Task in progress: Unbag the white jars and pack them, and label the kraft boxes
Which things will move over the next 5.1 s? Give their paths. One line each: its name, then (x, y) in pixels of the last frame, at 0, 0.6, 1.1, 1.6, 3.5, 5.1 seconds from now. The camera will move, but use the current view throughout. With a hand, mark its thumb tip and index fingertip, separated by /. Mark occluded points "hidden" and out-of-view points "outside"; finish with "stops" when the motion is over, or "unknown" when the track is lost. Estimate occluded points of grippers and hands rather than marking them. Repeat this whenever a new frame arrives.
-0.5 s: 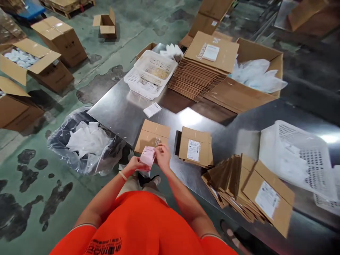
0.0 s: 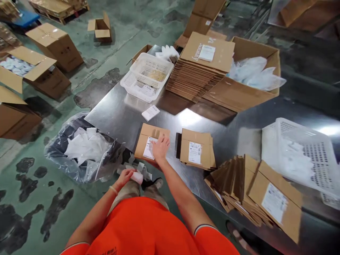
strip of shipping labels: (137, 177) (144, 168) (134, 170) (139, 170) hidden (147, 165)
flat kraft box: (152, 143) (186, 148) (204, 151) (204, 151) (204, 151) hidden
flat kraft box: hidden (152, 144) (152, 144) (152, 144) (162, 145) (198, 150)
left hand: (139, 172)/(138, 174) (146, 164)/(146, 160) (126, 156)/(121, 154) (145, 172)/(141, 166) unknown
right hand: (151, 142)/(156, 135) (196, 151)/(194, 150) (137, 173)/(137, 169) (143, 169)/(141, 171) (182, 150)/(179, 148) (156, 141)/(156, 143)

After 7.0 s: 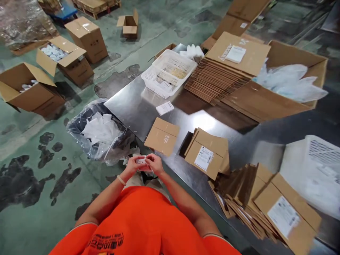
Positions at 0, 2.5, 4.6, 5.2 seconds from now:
strip of shipping labels: (142, 163) (145, 162) (149, 155) (147, 161)
flat kraft box: hidden (162, 137) (170, 138) (206, 149)
left hand: (146, 163)/(144, 157) (147, 155)/(145, 149) (151, 152)/(152, 144) (144, 145)/(139, 142)
right hand: (144, 159)/(146, 159) (147, 156)/(148, 154) (180, 143)/(184, 139) (149, 158)/(150, 156)

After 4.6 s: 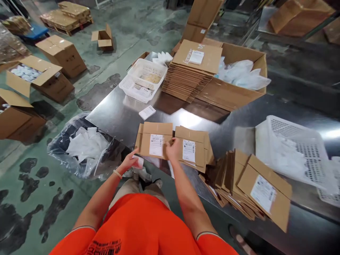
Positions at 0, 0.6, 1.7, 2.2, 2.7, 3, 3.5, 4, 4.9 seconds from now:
strip of shipping labels: (138, 162) (136, 169) (145, 170) (144, 175) (132, 163) (132, 158) (134, 162) (134, 165) (137, 155)
flat kraft box: (156, 140) (189, 145) (189, 145) (189, 145) (189, 145) (189, 145) hidden hidden hidden
flat kraft box: hidden (149, 140) (149, 140) (149, 140) (149, 139) (149, 138) (188, 139) stops
left hand: (139, 159)/(139, 150) (131, 153)/(127, 151) (149, 174)/(145, 173) (146, 177)/(143, 175) (136, 157)/(136, 149) (137, 156)/(138, 148) (138, 167)/(135, 157) (130, 156)/(128, 151) (138, 161)/(135, 164)
right hand: (166, 143)/(168, 140) (137, 165)/(139, 163) (151, 146)/(152, 147) (153, 138)/(156, 132) (159, 142)/(161, 138) (157, 141)/(161, 138) (187, 143)/(194, 140) (135, 159)/(136, 157) (148, 136)/(148, 137)

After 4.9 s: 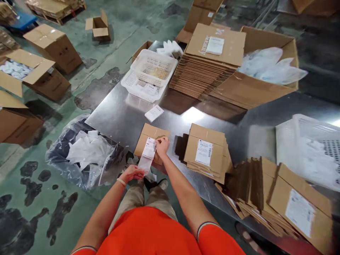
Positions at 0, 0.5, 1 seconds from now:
strip of shipping labels: (145, 163) (133, 168) (137, 165)
flat kraft box: (152, 143) (152, 143) (184, 141)
left hand: (146, 170)/(143, 173) (134, 161)/(134, 161) (136, 160)/(137, 160)
right hand: (157, 140)/(156, 142) (145, 146)/(149, 138) (191, 151)/(199, 148)

